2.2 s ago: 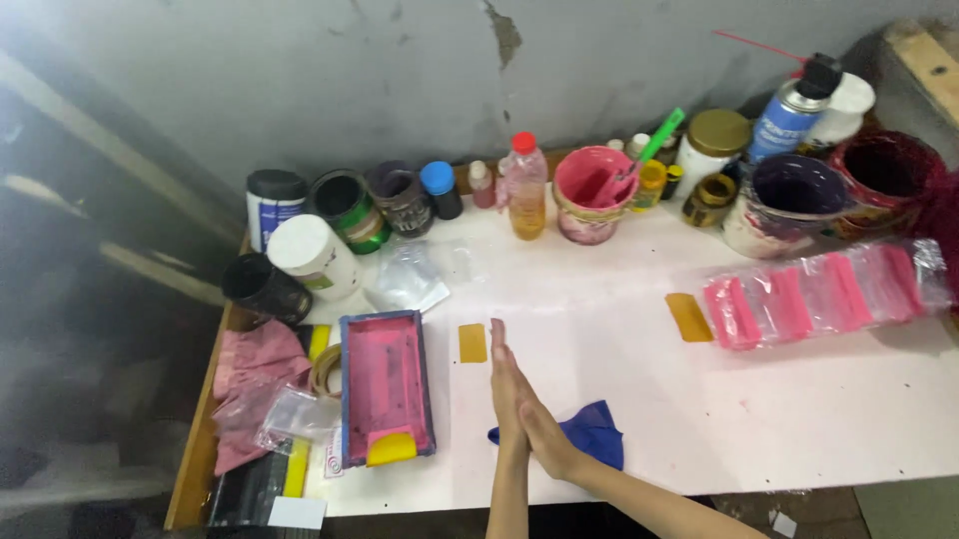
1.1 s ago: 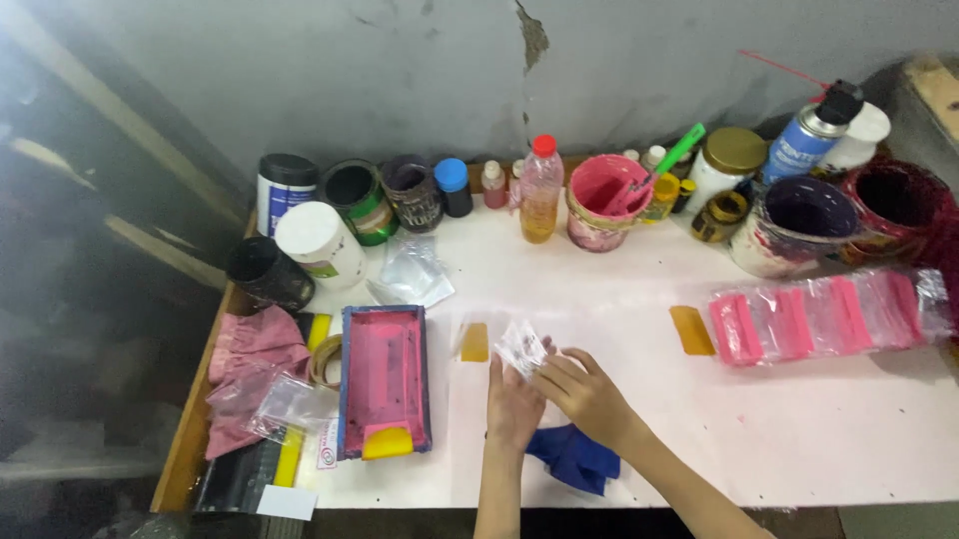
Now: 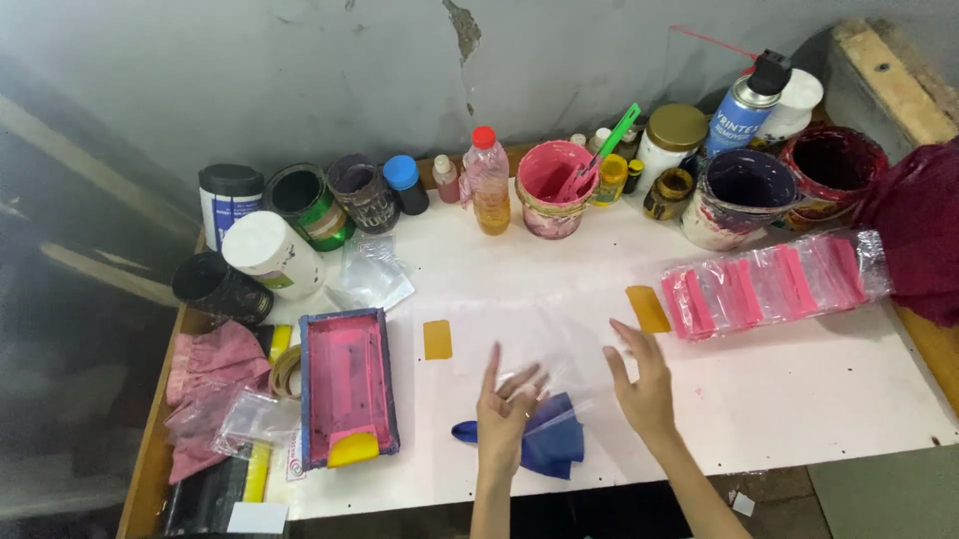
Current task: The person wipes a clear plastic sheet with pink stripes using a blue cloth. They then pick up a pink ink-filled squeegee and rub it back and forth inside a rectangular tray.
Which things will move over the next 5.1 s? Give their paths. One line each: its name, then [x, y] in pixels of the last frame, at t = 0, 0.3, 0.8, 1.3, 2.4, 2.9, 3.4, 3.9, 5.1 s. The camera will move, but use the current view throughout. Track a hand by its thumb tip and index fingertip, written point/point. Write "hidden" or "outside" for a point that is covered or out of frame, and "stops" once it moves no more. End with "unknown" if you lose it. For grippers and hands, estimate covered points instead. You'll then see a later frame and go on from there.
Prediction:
clear plastic sheet: [548, 367] [544, 362] [521, 372] [530, 329] [540, 324] stops
left hand: [535, 389]/[496, 348] [523, 383]/[511, 352] [505, 389]/[480, 350] [457, 361]/[437, 335] [455, 357]/[452, 334] [454, 355]/[455, 336] [453, 354]/[450, 335] [527, 347]/[516, 316] [500, 342]/[475, 311]
right hand: [604, 352]/[605, 325] [566, 390]/[559, 387] [552, 384]/[548, 381] [608, 322]/[604, 318] [630, 312]/[628, 312] [629, 314]/[629, 314] [632, 322]/[637, 307] [547, 345]/[558, 304] [491, 353]/[505, 311]

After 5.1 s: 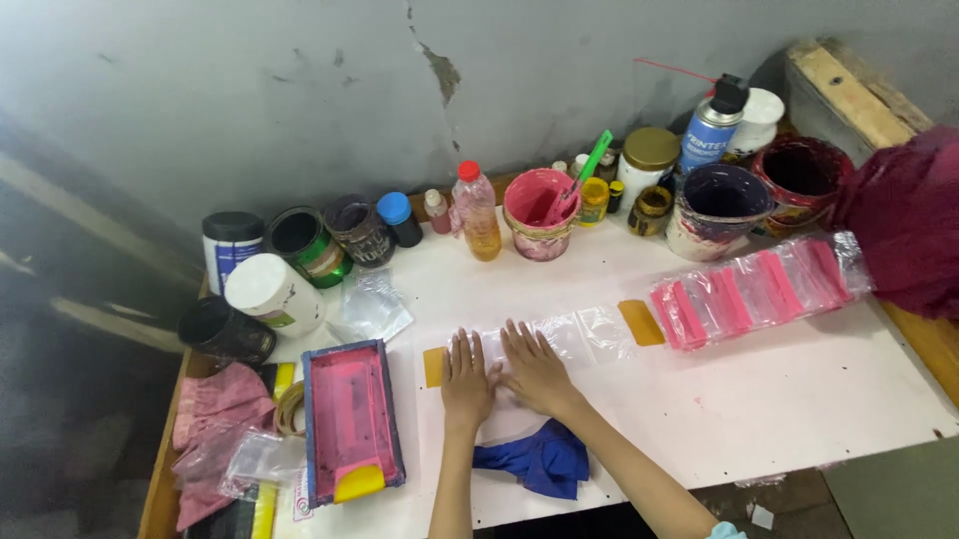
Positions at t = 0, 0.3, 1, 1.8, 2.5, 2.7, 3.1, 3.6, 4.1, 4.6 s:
blue cloth: [544, 458] [544, 458] [544, 458] [554, 454] [516, 495] stops
rectangular screen tray with pink ink: [352, 421] [352, 421] [352, 421] [359, 415] [435, 373] [464, 367] stops
yellow squeegee with pink ink: [358, 481] [358, 481] [358, 481] [358, 481] [358, 481] [358, 481] [358, 481] [358, 481] [358, 481] [471, 429]
left hand: [502, 364]/[476, 335] [510, 356]/[483, 327] [546, 375]/[526, 342] [314, 471]/[307, 465] [402, 423]/[406, 434] [431, 413]/[435, 420] [438, 413]/[441, 417] [438, 414]/[440, 418] [435, 412]/[438, 419] [442, 444]/[430, 354]
right hand: [493, 375]/[504, 333] [553, 352]/[573, 315] [535, 375]/[546, 335] [477, 469]/[472, 463] [492, 423]/[485, 393] [513, 412]/[502, 388] [518, 409]/[507, 390] [516, 406]/[509, 391] [508, 407]/[508, 400] [474, 450]/[475, 427]

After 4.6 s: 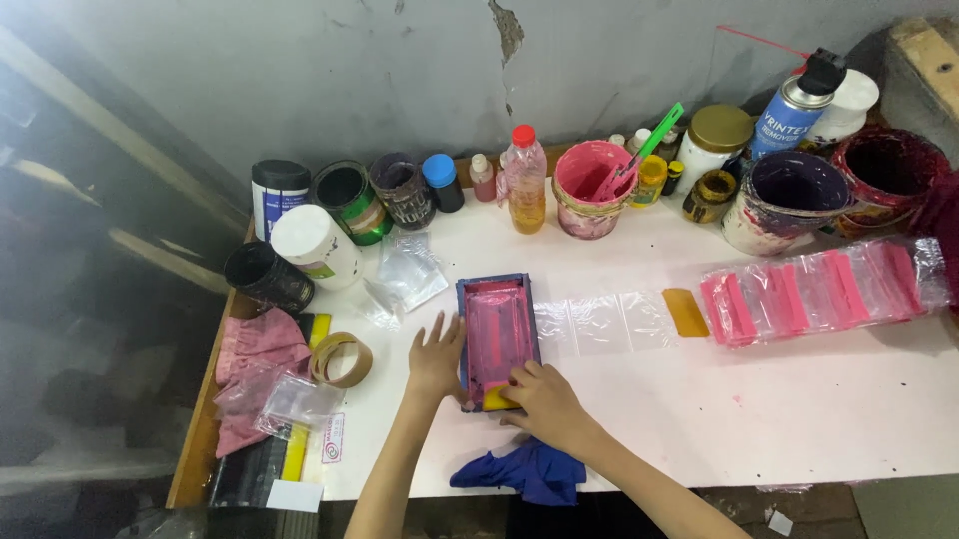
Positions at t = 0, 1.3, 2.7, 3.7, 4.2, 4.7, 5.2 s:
yellow squeegee with pink ink: [499, 397] [490, 338] [485, 313] [494, 375] [494, 331] [486, 320] [490, 314]
left hand: [468, 408]/[462, 320] [453, 392]/[470, 322] [454, 396]/[469, 322] stops
right hand: [499, 417]/[502, 396] [506, 339]/[500, 340] [505, 310]/[504, 312] [515, 366]/[503, 364] [507, 341]/[505, 336] [499, 328]/[490, 325] [505, 321]/[492, 314]

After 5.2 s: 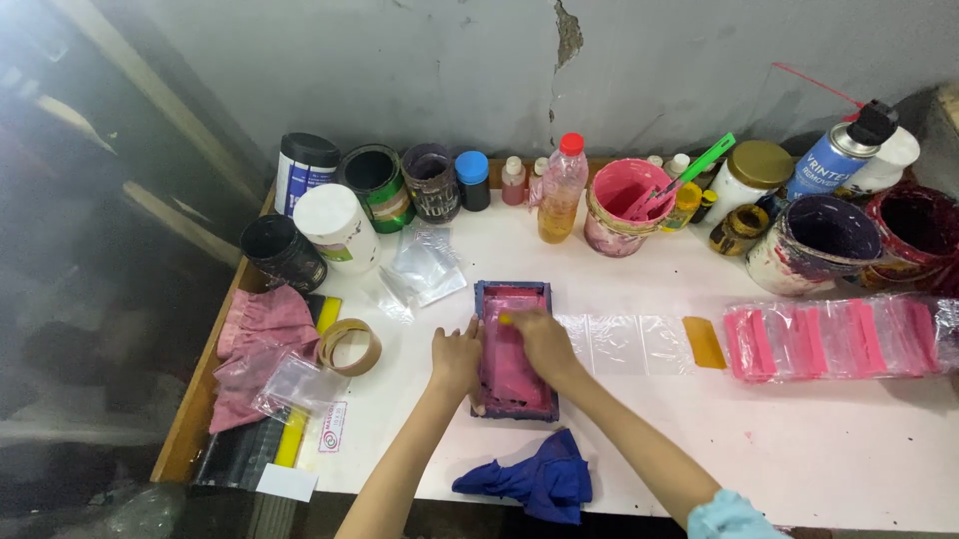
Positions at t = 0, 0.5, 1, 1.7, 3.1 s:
yellow squeegee with pink ink: [506, 317] [507, 326] [510, 394] stops
left hand: [469, 397]/[483, 325] [460, 392]/[483, 325] [480, 411]/[480, 319] [476, 336]/[468, 333] [470, 335]/[469, 345]
right hand: [517, 326]/[504, 317] [523, 332]/[508, 327] [525, 409]/[508, 390] [520, 417]/[503, 404] [560, 346]/[554, 328]

